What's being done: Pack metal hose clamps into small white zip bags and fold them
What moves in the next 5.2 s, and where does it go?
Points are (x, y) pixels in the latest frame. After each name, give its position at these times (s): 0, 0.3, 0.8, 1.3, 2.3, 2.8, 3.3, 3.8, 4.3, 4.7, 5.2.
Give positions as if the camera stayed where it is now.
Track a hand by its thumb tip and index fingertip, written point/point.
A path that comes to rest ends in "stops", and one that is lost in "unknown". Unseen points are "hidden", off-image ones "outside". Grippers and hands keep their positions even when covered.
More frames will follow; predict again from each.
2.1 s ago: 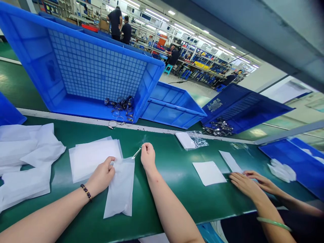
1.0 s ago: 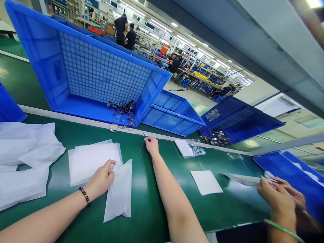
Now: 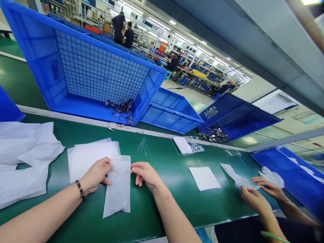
left hand: (116, 166)/(112, 168) (118, 166)/(111, 168) (115, 176)/(116, 179) (106, 184)/(110, 192) (106, 186)/(110, 194) (105, 187)/(102, 192) (118, 201)/(107, 203) (122, 197)/(109, 198) (123, 197)/(110, 197) (121, 199)/(109, 196) (128, 195)/(111, 196)
right hand: (132, 169)/(130, 168) (128, 167)/(128, 168) (134, 181)/(135, 179) (138, 192)/(133, 194) (137, 192)/(132, 194) (136, 191)/(132, 194) (142, 195)/(134, 192) (133, 199)/(134, 193) (132, 196)/(133, 191) (127, 199)/(132, 188) (129, 197)/(132, 188)

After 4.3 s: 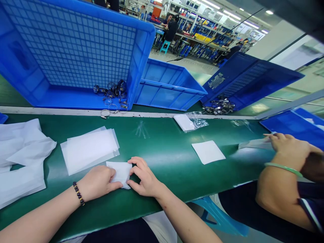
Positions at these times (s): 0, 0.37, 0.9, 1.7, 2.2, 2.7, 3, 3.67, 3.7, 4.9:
small white bag: (119, 174) (120, 174) (120, 173) (119, 175) (118, 175) (119, 177) (120, 180) outside outside outside
left hand: (122, 184)/(109, 185) (119, 185)/(108, 184) (126, 181)/(109, 184) (111, 178)/(100, 178) (103, 178)/(99, 178) (110, 166)/(107, 170) (109, 171)/(108, 174) outside outside (132, 204)/(128, 203)
right hand: (131, 181)/(131, 177) (126, 184)/(130, 174) (128, 183)/(130, 174) (132, 180)/(133, 168) (122, 185)/(124, 162) (126, 154)/(124, 154) (129, 151)/(128, 153) (128, 158)/(127, 158) (127, 158)/(127, 158) (132, 147)/(130, 149)

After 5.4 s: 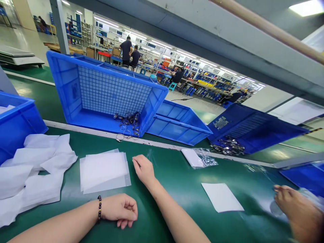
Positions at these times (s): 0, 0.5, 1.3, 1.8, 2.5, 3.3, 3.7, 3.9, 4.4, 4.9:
bunch of metal hose clamps: (119, 138) (119, 138) (118, 138) (121, 142) (132, 184) (132, 183) (132, 183) (142, 174) (144, 171) (139, 177)
left hand: (139, 219)/(134, 221) (137, 220)/(133, 220) (138, 219)/(134, 219) (138, 219)/(134, 217) (135, 194)/(135, 176) (137, 192)/(135, 174) (137, 192)/(134, 173) (128, 178)/(128, 167) (121, 177)/(120, 181) (123, 177)/(121, 180)
right hand: (135, 160)/(132, 160) (128, 132)/(127, 131) (122, 137)/(118, 135) (122, 144)/(122, 147) (133, 193)/(131, 193) (137, 191)/(134, 197) (136, 192)/(136, 195) (144, 180)/(141, 182) (147, 180)/(144, 182) (144, 185)/(139, 187)

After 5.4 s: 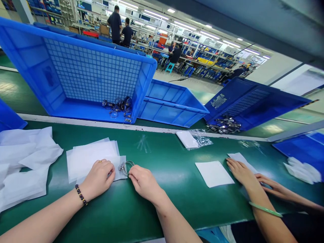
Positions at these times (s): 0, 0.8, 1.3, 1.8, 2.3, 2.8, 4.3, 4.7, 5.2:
small white bag: (101, 169) (102, 183) (101, 187) (104, 179) (111, 179) (110, 194) (116, 183) (117, 180) (117, 191)
bunch of metal hose clamps: (127, 169) (119, 181) (112, 186) hidden hidden hidden hidden hidden hidden
left hand: (114, 170)/(112, 176) (113, 169)/(115, 168) (112, 170)/(111, 176) (113, 168)/(112, 176) (106, 174)/(110, 175) (107, 166)/(108, 172) (119, 170)/(121, 171) (117, 165)/(114, 169) (116, 172)/(115, 169)
right hand: (132, 175)/(129, 178) (128, 184)/(120, 178) (124, 186)/(119, 185) (131, 177)/(130, 171) (113, 198)/(117, 172) (123, 189)/(115, 185) (125, 173)/(123, 169) (126, 170)/(125, 165) (128, 174)/(131, 164)

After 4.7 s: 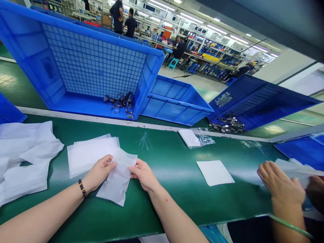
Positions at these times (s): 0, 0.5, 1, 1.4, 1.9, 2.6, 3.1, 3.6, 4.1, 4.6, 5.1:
small white bag: (118, 177) (118, 187) (117, 188) (114, 193) (114, 191) (117, 186) stops
clear adhesive backing strip: hidden hidden hidden hidden hidden (131, 153) (143, 138) stops
left hand: (118, 162)/(116, 166) (118, 169)/(116, 165) (116, 162)/(117, 164) (113, 164)/(115, 165) stops
right hand: (128, 167)/(126, 162) (129, 171)/(132, 161) (138, 160)/(137, 156) (114, 160)/(113, 161) (118, 158)/(117, 161) (137, 145)/(135, 147) (145, 137)/(144, 138) (146, 133)/(145, 135) stops

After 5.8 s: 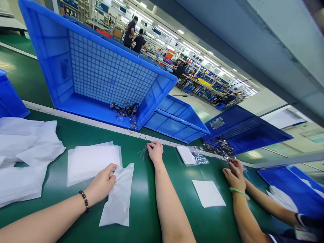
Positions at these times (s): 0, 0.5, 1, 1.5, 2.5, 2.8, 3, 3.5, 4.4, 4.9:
left hand: (117, 174)/(120, 170) (117, 173)/(119, 168) (117, 174)/(119, 168) (117, 172)/(118, 166) (121, 172)/(115, 173) (121, 179)/(117, 181) (114, 190)/(116, 194) (104, 191)/(109, 197) (103, 199)/(105, 206) (103, 201)/(103, 209)
right hand: (149, 146)/(147, 145) (146, 151)/(147, 145) (143, 159)/(147, 144) (146, 157)/(153, 141) (133, 177)/(136, 176) (135, 185)/(137, 183) (138, 198)/(135, 196) (138, 204)/(134, 206) stops

